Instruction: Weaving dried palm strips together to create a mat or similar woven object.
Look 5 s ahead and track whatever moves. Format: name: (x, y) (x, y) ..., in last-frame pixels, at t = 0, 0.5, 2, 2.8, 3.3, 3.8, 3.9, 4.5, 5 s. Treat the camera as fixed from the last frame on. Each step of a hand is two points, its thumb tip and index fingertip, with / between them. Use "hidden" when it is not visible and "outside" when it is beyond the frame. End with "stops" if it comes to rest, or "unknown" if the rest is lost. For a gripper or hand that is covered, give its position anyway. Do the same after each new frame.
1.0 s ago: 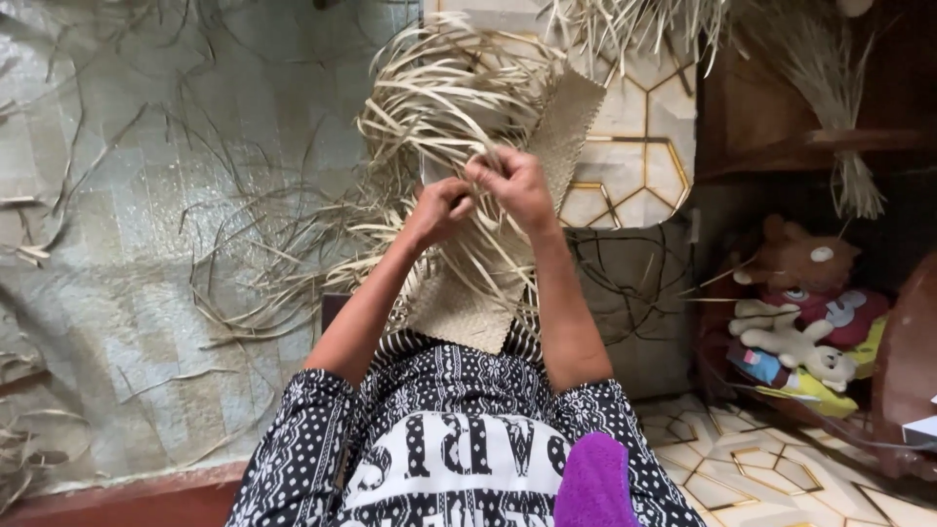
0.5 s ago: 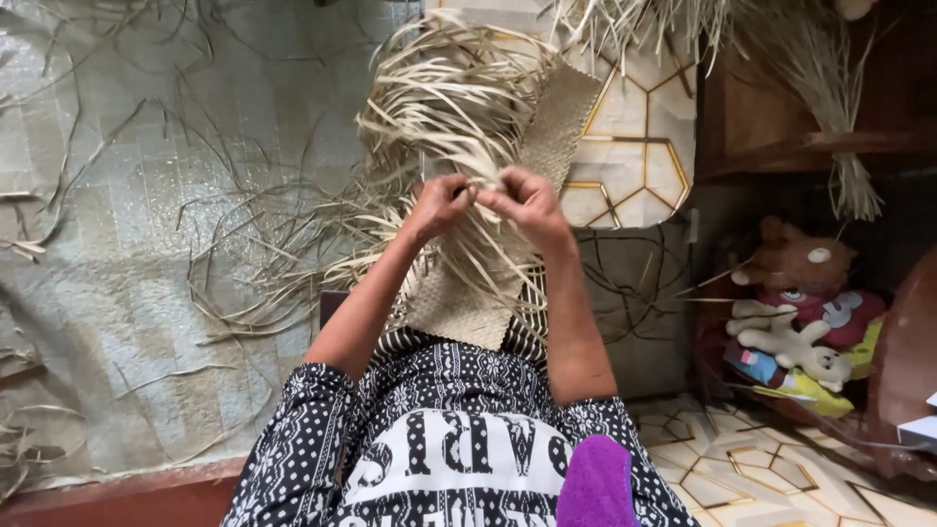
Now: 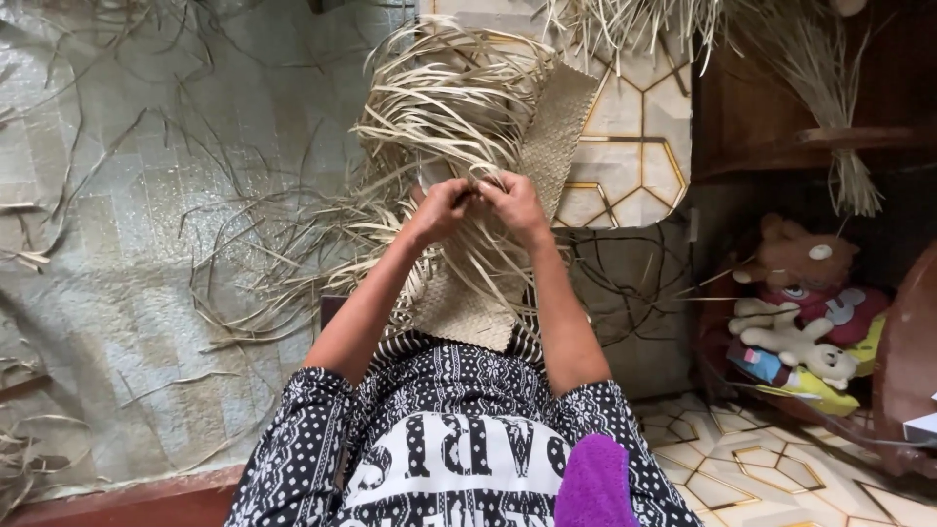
left hand: (475, 206)/(475, 205) (470, 199)/(472, 201) (477, 189)/(474, 200) (477, 197)/(478, 200) (480, 192)/(475, 199) (485, 194)/(484, 195) (486, 194)/(486, 195) (489, 194)/(487, 199) (483, 188)/(483, 188)
right hand: (479, 187)/(476, 183) (476, 212)/(480, 200) (474, 200)/(484, 202) (484, 189)/(491, 177) (488, 204)/(496, 202) (496, 204)/(497, 211) (496, 202)/(495, 202) (488, 178)/(493, 168) (491, 191)/(503, 193)

